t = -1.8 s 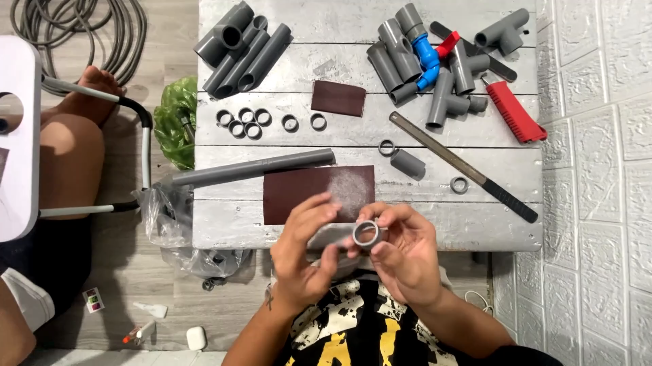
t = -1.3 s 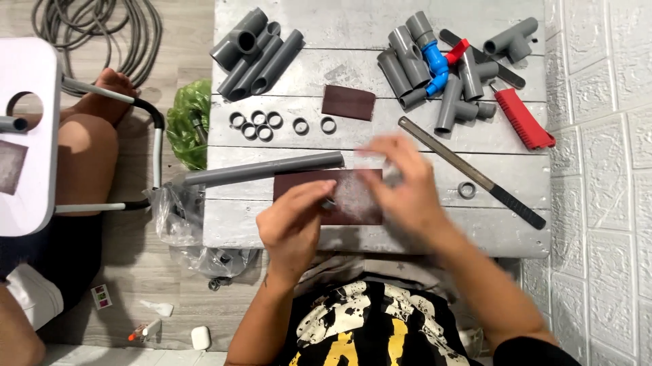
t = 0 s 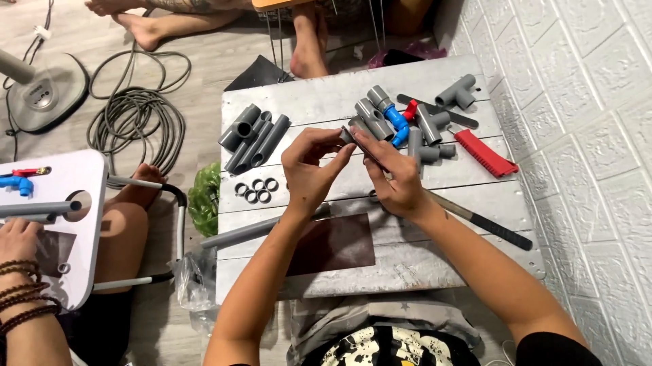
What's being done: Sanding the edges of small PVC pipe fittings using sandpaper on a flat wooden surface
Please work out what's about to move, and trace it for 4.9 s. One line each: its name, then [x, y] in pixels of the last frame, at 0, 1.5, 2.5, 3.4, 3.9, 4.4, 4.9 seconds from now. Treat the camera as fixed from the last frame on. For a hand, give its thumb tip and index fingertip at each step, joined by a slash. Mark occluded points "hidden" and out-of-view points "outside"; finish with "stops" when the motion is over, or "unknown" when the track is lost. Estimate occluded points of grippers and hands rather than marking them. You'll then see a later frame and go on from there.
small folded brown sandpaper: [360, 128] [348, 139] [350, 141] [345, 139] [347, 137] [341, 143] [344, 143]
left hand: [354, 146]/[340, 131] [350, 149]/[338, 139] [363, 156]/[353, 144] [345, 145]/[335, 133] [354, 154]/[344, 139] [359, 161]/[349, 148] [342, 150]/[333, 134]
right hand: [367, 154]/[353, 132] [377, 151]/[352, 138] [372, 159]/[345, 132] [367, 163]/[341, 133] [363, 162]/[345, 127] [357, 160]/[342, 134] [352, 169]/[344, 141]

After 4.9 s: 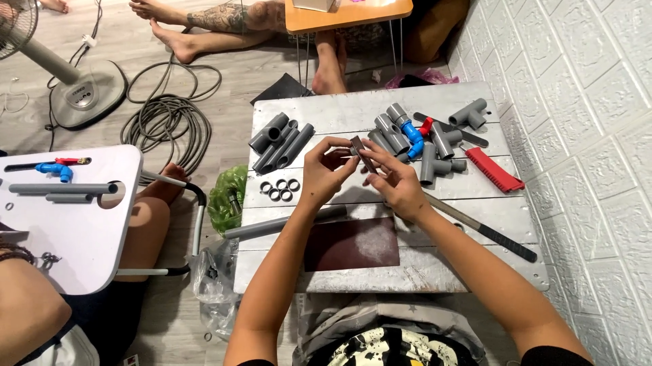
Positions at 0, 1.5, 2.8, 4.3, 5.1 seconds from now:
left hand: [358, 160]/[351, 145] [373, 173]/[366, 160] [365, 171]/[360, 158] [368, 176]/[363, 167] [362, 165]/[357, 160]
right hand: [367, 176]/[361, 150] [373, 171]/[360, 141] [373, 173]/[357, 148] [373, 175]/[354, 158] [371, 178]/[354, 162]

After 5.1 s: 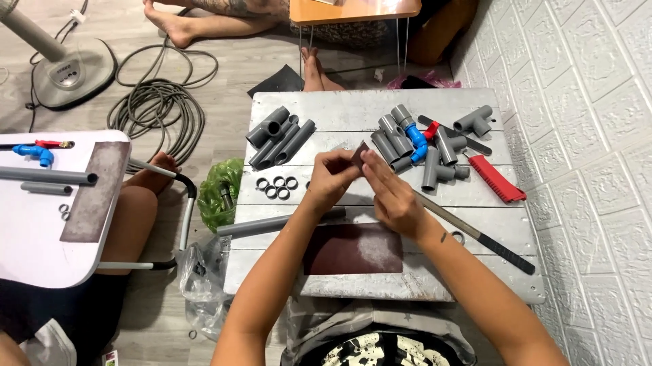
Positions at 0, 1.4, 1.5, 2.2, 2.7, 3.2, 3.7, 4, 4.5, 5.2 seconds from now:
small gray PVC ring: hidden [365, 159] [361, 152] [360, 150] [365, 159] [377, 169] [377, 171] [368, 159] [358, 146] [356, 146]
small folded brown sandpaper: [360, 156] [363, 147] [364, 150] [362, 151] [365, 152] [367, 147] [367, 148] [367, 144] [367, 153] [364, 155]
left hand: [369, 168]/[364, 162] [370, 168]/[364, 154] [361, 160]/[356, 147] [362, 160]/[355, 145] [369, 169]/[362, 155] [376, 176]/[370, 163] [380, 178]/[373, 164] [373, 168]/[368, 152] [360, 154]/[354, 140] [358, 152]/[353, 139]
right hand: [378, 182]/[362, 165] [380, 172]/[365, 145] [380, 175]/[365, 146] [380, 177]/[363, 147] [379, 174]/[363, 145] [380, 175]/[367, 141] [382, 175]/[369, 142] [386, 168]/[375, 135] [380, 176]/[365, 149] [375, 178]/[362, 151]

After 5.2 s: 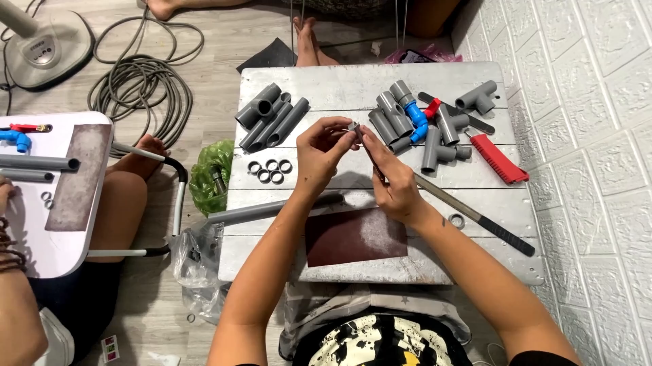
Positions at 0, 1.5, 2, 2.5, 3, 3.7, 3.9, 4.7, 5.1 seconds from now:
small gray PVC ring: [354, 128] hidden [365, 154] [384, 217] [362, 139] [359, 134] [359, 135] [372, 148] [368, 141]
small folded brown sandpaper: [363, 137] [356, 140] [368, 141] [365, 134] [368, 132] [363, 130] [362, 130] [364, 130] [375, 125]
left hand: [356, 135]/[351, 121] [370, 159]/[363, 144] [368, 165]/[360, 145] [385, 233]/[379, 208] [368, 145]/[357, 131] [364, 142]/[354, 130] [364, 141]/[352, 128] [378, 154]/[368, 141] [370, 149]/[361, 135]
right hand: [374, 162]/[361, 134] [376, 162]/[359, 139] [385, 158]/[373, 128] [384, 156]/[367, 125] [387, 158]/[371, 133] [376, 157]/[365, 131] [377, 157]/[364, 132] [379, 154]/[365, 123] [392, 151]/[374, 125]

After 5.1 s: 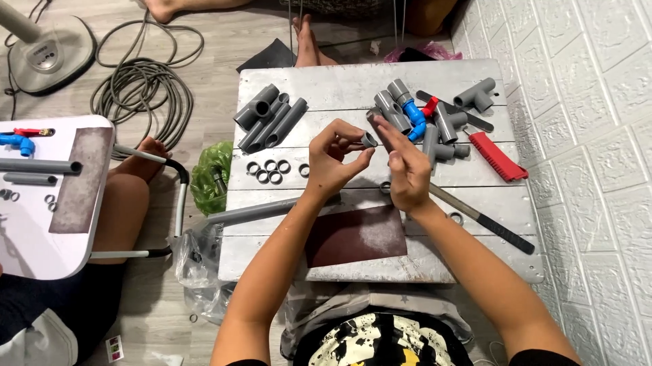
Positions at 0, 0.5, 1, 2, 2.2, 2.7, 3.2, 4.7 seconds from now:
small gray PVC ring: [369, 140] [364, 139] [372, 146] [340, 120] [333, 117] [349, 126] [358, 130] [366, 133]
left hand: [371, 148]/[361, 134] [367, 146]/[357, 134] [377, 152]/[365, 141] [349, 124]/[331, 119] [345, 119]/[325, 117] [360, 130]/[339, 125] [368, 133]/[351, 128] [371, 137]/[357, 130]
right hand: [392, 149]/[375, 123] [380, 152]/[367, 134] [380, 149]/[368, 129] [383, 146]/[366, 130] [382, 148]/[364, 136] [391, 143]/[376, 126] stops

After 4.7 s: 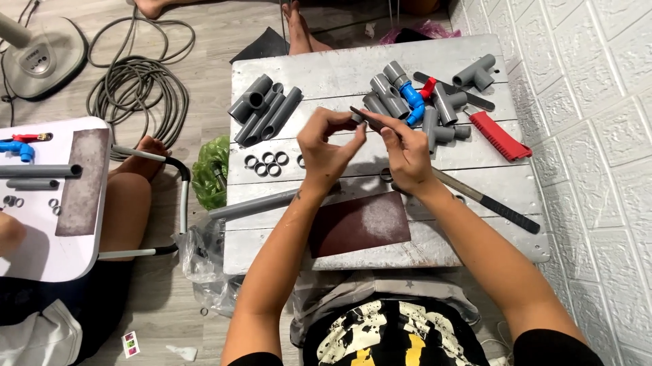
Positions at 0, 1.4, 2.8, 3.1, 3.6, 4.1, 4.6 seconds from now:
small gray PVC ring: [359, 119] hidden hidden hidden hidden [368, 134] [365, 128]
small folded brown sandpaper: [365, 116] [357, 109] [348, 124] [346, 125] [348, 121] [359, 112] [356, 112]
left hand: [364, 123]/[349, 117] [367, 139]/[363, 133] [361, 152]/[356, 150] [360, 145]/[356, 142] [368, 147]/[361, 142] [373, 140]/[363, 127] [368, 133]/[359, 120]
right hand: [385, 125]/[366, 112] [374, 148]/[359, 115] [370, 164]/[351, 136] [369, 165]/[351, 135] [369, 158]/[351, 130] [375, 141]/[361, 109] [375, 140]/[362, 110]

